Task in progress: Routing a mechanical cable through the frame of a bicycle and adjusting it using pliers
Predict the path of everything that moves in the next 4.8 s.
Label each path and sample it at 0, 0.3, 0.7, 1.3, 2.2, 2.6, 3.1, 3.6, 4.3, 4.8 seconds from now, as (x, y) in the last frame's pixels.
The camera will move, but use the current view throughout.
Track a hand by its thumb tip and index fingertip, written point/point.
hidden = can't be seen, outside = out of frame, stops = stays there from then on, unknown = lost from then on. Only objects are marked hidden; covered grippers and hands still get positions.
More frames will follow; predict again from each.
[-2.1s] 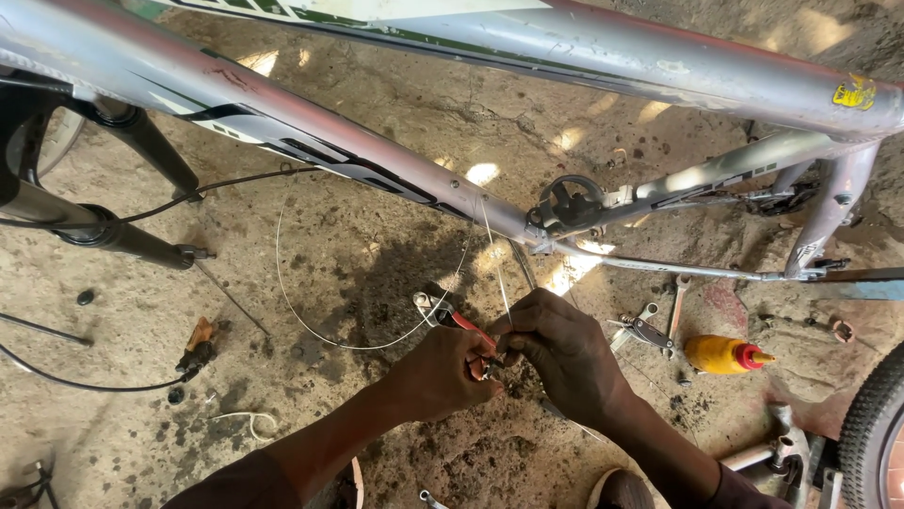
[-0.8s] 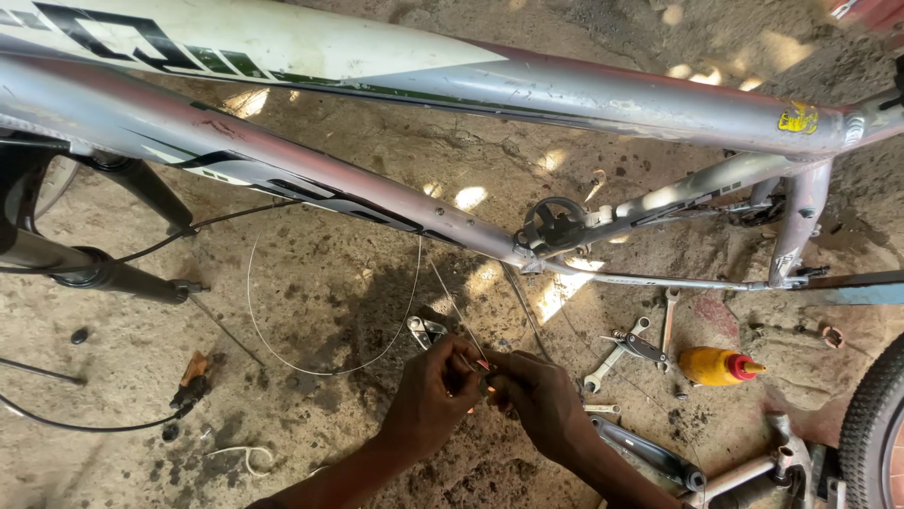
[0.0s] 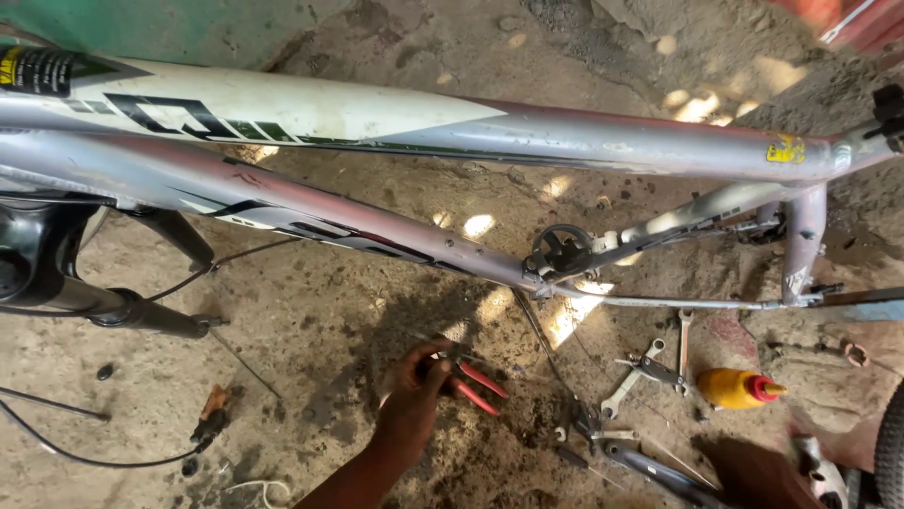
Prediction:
thin silver inner cable: (395, 382) (389, 361) (381, 337) (557, 365) (515, 327) (431, 313) (549, 361) (513, 369) (464, 393) (383, 393)
left hand: (446, 367)/(447, 343) (483, 388)/(485, 371) (434, 369)/(442, 359) (413, 321)/(409, 320) (467, 407)/(467, 396) (538, 435)/(549, 427) (436, 349)/(437, 359) (499, 389)/(514, 378) (483, 360)/(490, 367) (465, 345)/(472, 355)
right hand: (614, 445)/(613, 409) (535, 400)/(541, 397) (610, 408)/(598, 405) (725, 447)/(732, 461) (719, 425)/(704, 426) (642, 479)/(634, 486) (730, 439)/(726, 432) (568, 393)/(564, 405) (578, 408)/(588, 358) (601, 388)/(570, 418)

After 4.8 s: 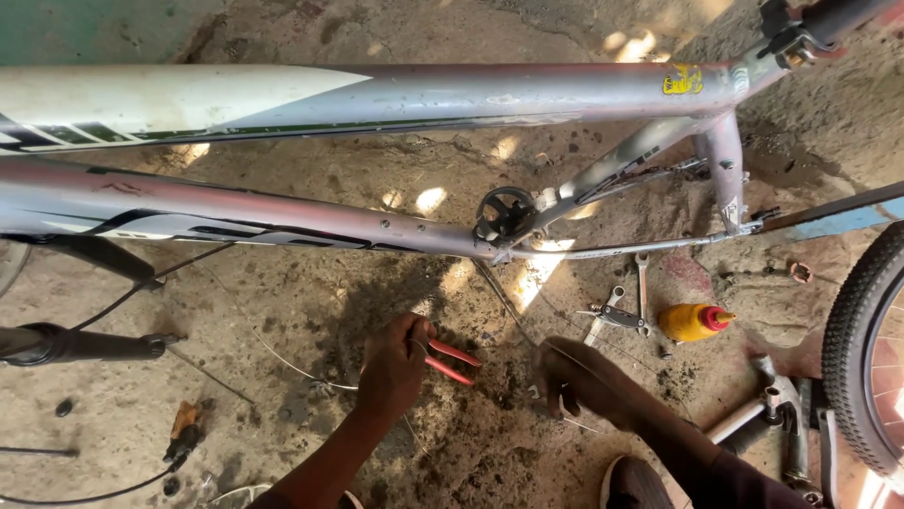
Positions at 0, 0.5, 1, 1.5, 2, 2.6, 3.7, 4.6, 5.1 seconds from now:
thin silver inner cable: (339, 386) (397, 392) (471, 375) (432, 402) (479, 364) (452, 414) (451, 399) (451, 406) (485, 400)
left hand: (419, 325)/(428, 334) (425, 337)/(433, 349) (443, 322)/(446, 332) (390, 310)/(395, 314) (435, 334)/(447, 362) (412, 324)/(427, 353) (409, 328)/(428, 350) (426, 329)/(442, 320) (434, 334)/(450, 333)
right hand: (554, 349)/(530, 381) (558, 349)/(561, 323) (512, 336)/(498, 359) (510, 387)/(487, 399) (534, 313)/(525, 329) (498, 352)/(480, 376) (482, 358)/(469, 370) (530, 350)/(523, 364) (508, 337)/(483, 333)

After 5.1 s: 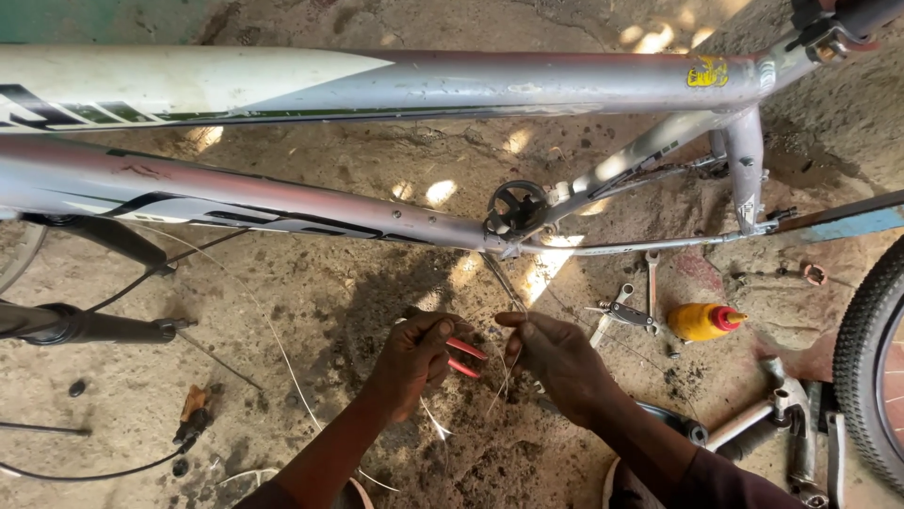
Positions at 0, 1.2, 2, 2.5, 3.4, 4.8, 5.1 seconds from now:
thin silver inner cable: (497, 396) (536, 332) stops
folding multi-tool: (630, 317) (629, 311) (591, 400) hidden hidden hidden hidden
blue rag: hidden hidden hidden outside outside outside (545, 505)
left hand: (446, 330)/(462, 329) (450, 378)/(457, 380) (456, 394)/(464, 381) outside/(475, 472) outside outside outside
right hand: (521, 334)/(495, 329) (623, 333)/(629, 297) (598, 389)/(573, 372) (646, 441)/(616, 390) (514, 489)/(522, 483) outside (544, 398)/(579, 374)

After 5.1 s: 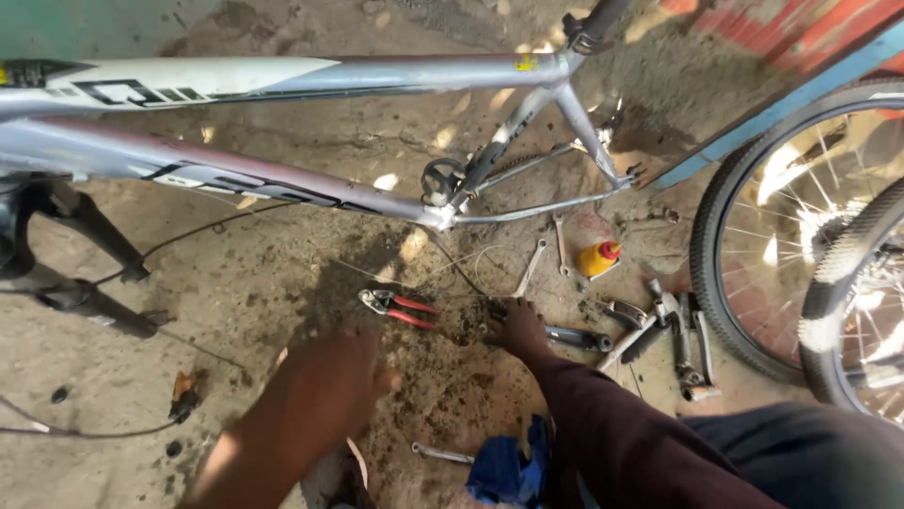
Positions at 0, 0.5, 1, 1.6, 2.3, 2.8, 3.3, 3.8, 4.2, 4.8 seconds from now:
red-handled cable cutters: (398, 307) (398, 307) (390, 312) (431, 377) (444, 411) stops
yellow oil bottle with red cap: (599, 259) (599, 259) (599, 259) (599, 259) (599, 259) (615, 262) (733, 373) (757, 376) hidden hidden
left hand: (385, 383)/(358, 372) (392, 374)/(367, 363) (378, 371)/(347, 352) (381, 382)/(355, 360) (469, 343)/(472, 306) (583, 322)/(578, 304) (674, 360)/(673, 345) (530, 313)/(524, 289) (252, 265)/(222, 242) (88, 250)/(58, 251)
right hand: (485, 333)/(509, 310) (544, 351)/(551, 342) (423, 344)/(415, 324) (435, 383)/(453, 387) (650, 265)/(647, 274) (586, 273)/(615, 260) (704, 365)/(726, 382) (686, 348)/(692, 366) (590, 174)/(573, 168) (530, 101)/(538, 88)

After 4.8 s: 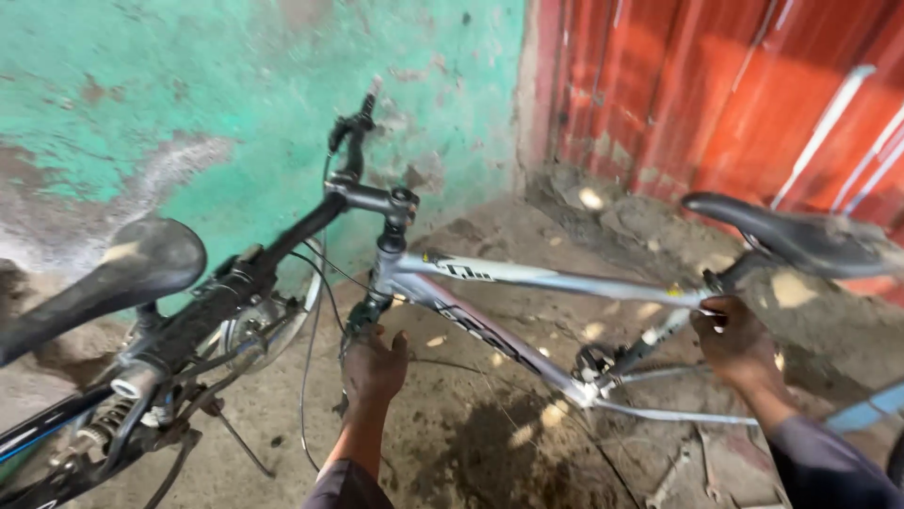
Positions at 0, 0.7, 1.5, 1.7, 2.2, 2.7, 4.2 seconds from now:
black cable housing with shifter: (445, 363) (445, 363) (445, 363) (445, 363) (445, 363) (465, 343) (436, 341)
left hand: (401, 333)/(382, 328) (361, 352)/(353, 339) (342, 383)/(331, 403) (357, 353)/(355, 357) (375, 337)/(389, 348) (437, 280)/(439, 278) (394, 347)/(391, 352)
right hand: (699, 315)/(707, 308) (795, 263)/(759, 266) (684, 392)/(685, 402) (674, 402)/(676, 409) (658, 397)/(657, 405) (630, 400)/(624, 402) (610, 402)/(610, 404)

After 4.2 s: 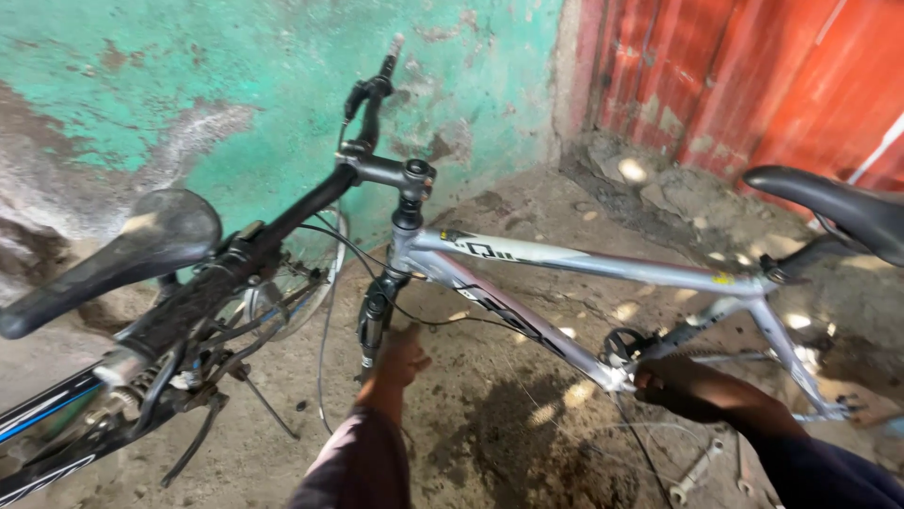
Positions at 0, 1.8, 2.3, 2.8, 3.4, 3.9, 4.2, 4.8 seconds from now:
black cable housing with shifter: (459, 320) (480, 338) (408, 295) (443, 343) (408, 334) (423, 336) (429, 342) (402, 342)
left hand: (415, 325)/(413, 329) (644, 433)/(653, 451) (434, 282)/(490, 304) (538, 375)/(541, 379) (333, 238)/(352, 224) (316, 222)/(357, 228) (331, 225)/(355, 208) (388, 187)/(415, 206)
right hand: (643, 391)/(642, 392) (600, 348)/(576, 339) (565, 409)/(558, 408) (528, 336)/(514, 335) (524, 278)/(516, 279) (507, 318)/(501, 325) (502, 314)/(495, 319) (474, 251)/(474, 227)

